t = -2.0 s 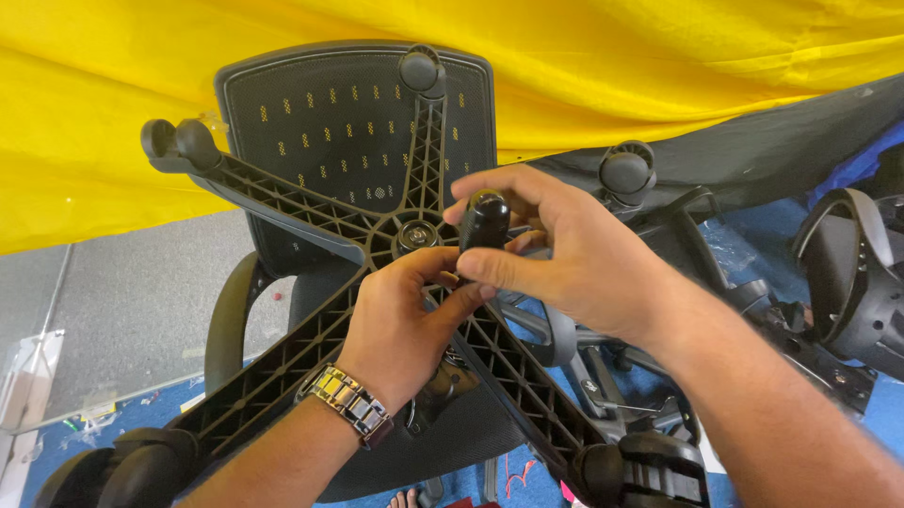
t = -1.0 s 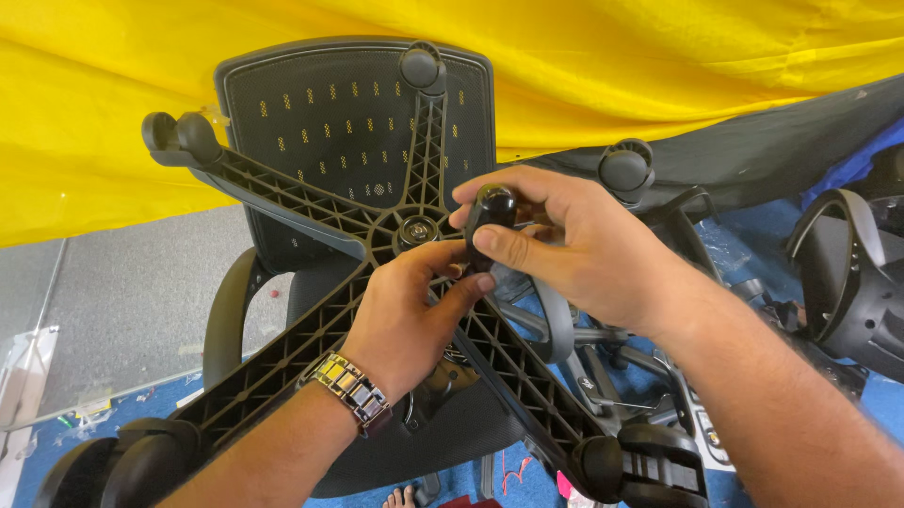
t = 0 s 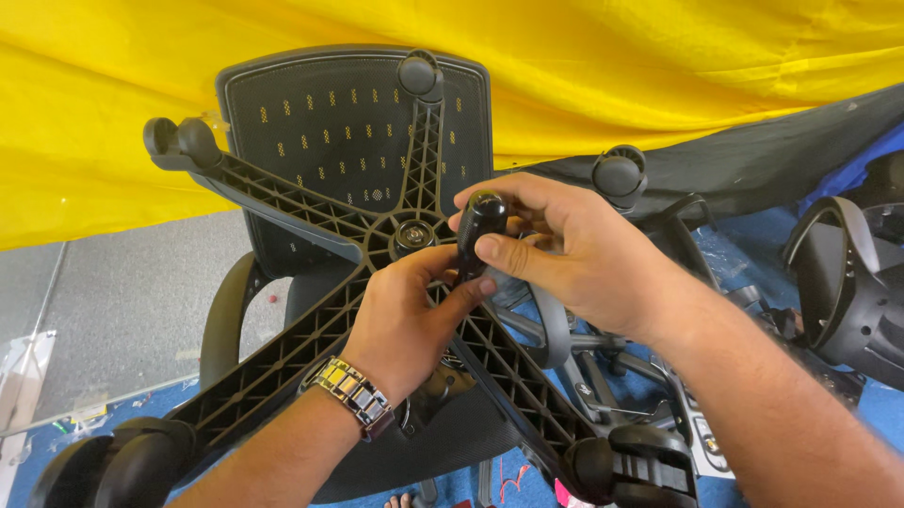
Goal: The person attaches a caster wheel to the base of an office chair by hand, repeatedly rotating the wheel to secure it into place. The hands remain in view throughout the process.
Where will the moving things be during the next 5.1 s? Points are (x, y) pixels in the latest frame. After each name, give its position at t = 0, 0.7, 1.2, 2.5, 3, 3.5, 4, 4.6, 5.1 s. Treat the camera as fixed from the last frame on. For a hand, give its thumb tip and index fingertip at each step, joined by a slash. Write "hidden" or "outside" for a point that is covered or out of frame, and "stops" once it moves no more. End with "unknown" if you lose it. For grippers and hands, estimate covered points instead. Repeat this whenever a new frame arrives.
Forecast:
black-handled screwdriver: (479, 238) (495, 240) (498, 237) (482, 238) stops
right hand: (478, 252)/(462, 207) (486, 256)/(464, 203) (497, 251)/(473, 199) (466, 253)/(451, 209) (474, 255)/(452, 215) (481, 246)/(470, 209) (475, 251)/(466, 210) (461, 259)/(474, 214) (465, 251)/(479, 206)

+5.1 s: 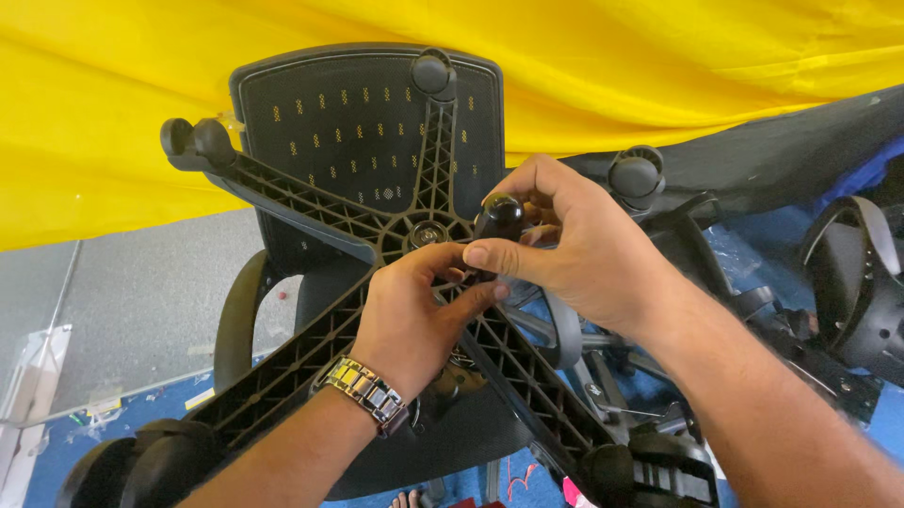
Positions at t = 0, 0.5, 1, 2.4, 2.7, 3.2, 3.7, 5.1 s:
right hand: (472, 251)/(487, 207) (485, 249)/(497, 202) (491, 253)/(504, 208) (482, 257)/(483, 208) (488, 251)/(468, 198) (488, 242)/(469, 195) stops

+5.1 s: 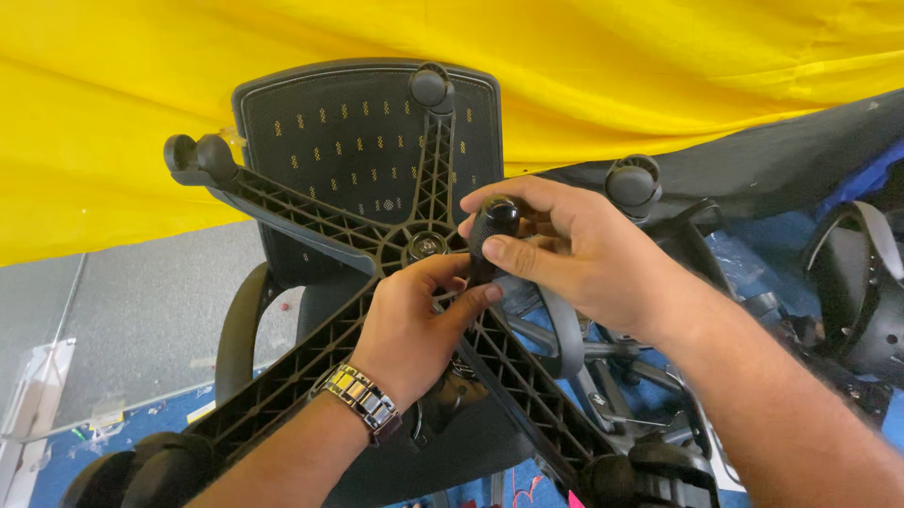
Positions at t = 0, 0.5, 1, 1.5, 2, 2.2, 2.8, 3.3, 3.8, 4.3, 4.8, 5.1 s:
black-handled screwdriver: (492, 243) (490, 241) (493, 239) (491, 241) (496, 242) (499, 244) (499, 247) (506, 251) (501, 255) (499, 256) (504, 251) (508, 262)
left hand: (494, 297)/(479, 266) (496, 296)/(485, 268) (503, 292)/(488, 261) (508, 297)/(484, 267) (512, 301)/(485, 262) (503, 297)/(488, 279) (495, 299)/(485, 273) (508, 302)/(490, 271) (514, 299)/(494, 265) (503, 304)/(486, 278) (506, 312)/(487, 290) (514, 320)/(492, 290)
right hand: (489, 252)/(468, 212) (484, 248)/(471, 210) (492, 245)/(477, 207) (491, 254)/(481, 210) (483, 256)/(479, 222) (481, 254)/(469, 212) (496, 260)/(478, 214) (489, 267)/(480, 234) (485, 281)/(488, 239) (475, 269)/(489, 229) (486, 271)/(478, 230) (484, 284)/(490, 254)

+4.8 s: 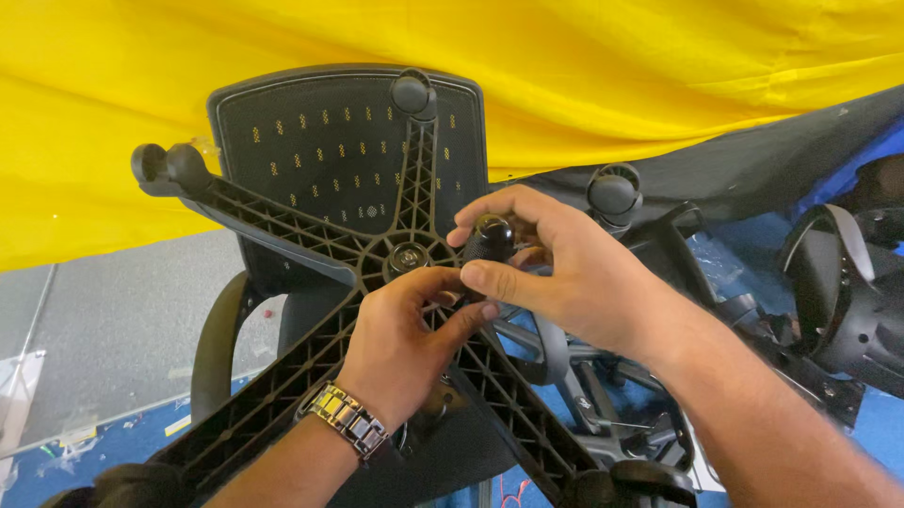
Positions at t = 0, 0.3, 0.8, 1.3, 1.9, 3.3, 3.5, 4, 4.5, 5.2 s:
left hand: (489, 315)/(469, 293) (496, 323)/(474, 292) (482, 326)/(464, 292) (479, 318)/(468, 295) (491, 331)/(473, 288) (482, 320)/(462, 284) (479, 312)/(467, 288) (476, 310)/(463, 287) (486, 317)/(469, 290) (467, 312)/(456, 278)
right hand: (466, 275)/(458, 233) (465, 287)/(471, 257) (474, 286)/(468, 241) (474, 282)/(458, 237) (469, 289)/(466, 241) (457, 285)/(455, 244) (459, 292)/(455, 243) (455, 285)/(445, 235) (469, 279)/(457, 235) (454, 274)/(463, 233)

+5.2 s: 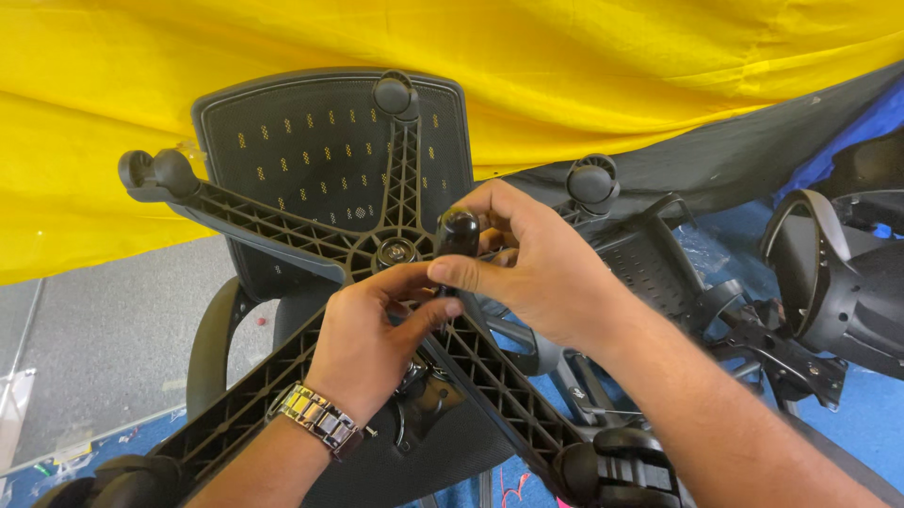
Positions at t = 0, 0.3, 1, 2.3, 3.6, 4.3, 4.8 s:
black-handled screwdriver: (453, 251) (471, 251) (542, 225) (471, 251) (488, 253) stops
left hand: (452, 308)/(441, 274) (462, 316)/(446, 284) (485, 326)/(477, 291) (485, 295)/(473, 251) (500, 305)/(478, 258) (490, 295)/(477, 262) (489, 295)/(475, 269)
right hand: (436, 271)/(445, 229) (440, 263)/(453, 241) (531, 208)/(533, 200) (487, 268)/(469, 213) (462, 274)/(480, 226) (471, 274)/(462, 228) (470, 271)/(464, 230)

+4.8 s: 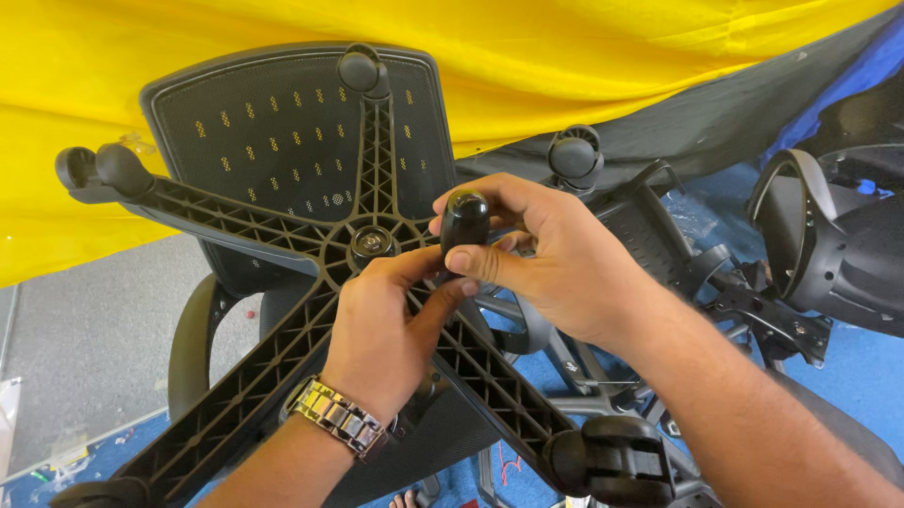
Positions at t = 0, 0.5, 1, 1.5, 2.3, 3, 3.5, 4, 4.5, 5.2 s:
right hand: (448, 260)/(440, 218) (441, 264)/(437, 219) (438, 260)/(449, 215) (430, 268)/(424, 226) (449, 263)/(427, 214) (424, 258)/(444, 197) (432, 266)/(451, 213) (438, 264)/(457, 214) (433, 254)/(448, 205) (450, 259)/(429, 215)

